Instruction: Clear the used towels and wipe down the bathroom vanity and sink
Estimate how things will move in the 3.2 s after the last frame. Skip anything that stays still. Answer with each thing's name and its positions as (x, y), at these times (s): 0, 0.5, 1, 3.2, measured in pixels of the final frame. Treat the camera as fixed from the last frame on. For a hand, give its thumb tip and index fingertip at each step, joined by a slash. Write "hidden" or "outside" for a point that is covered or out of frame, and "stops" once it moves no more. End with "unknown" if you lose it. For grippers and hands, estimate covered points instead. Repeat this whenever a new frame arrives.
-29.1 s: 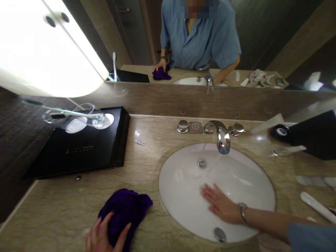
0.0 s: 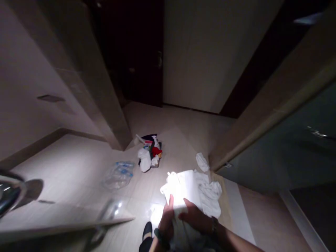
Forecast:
white monogrammed towel: (182, 195) (218, 159) (281, 138) outside
right hand: (178, 218)/(176, 208) (235, 153)/(233, 157) (310, 125)/(307, 129) outside

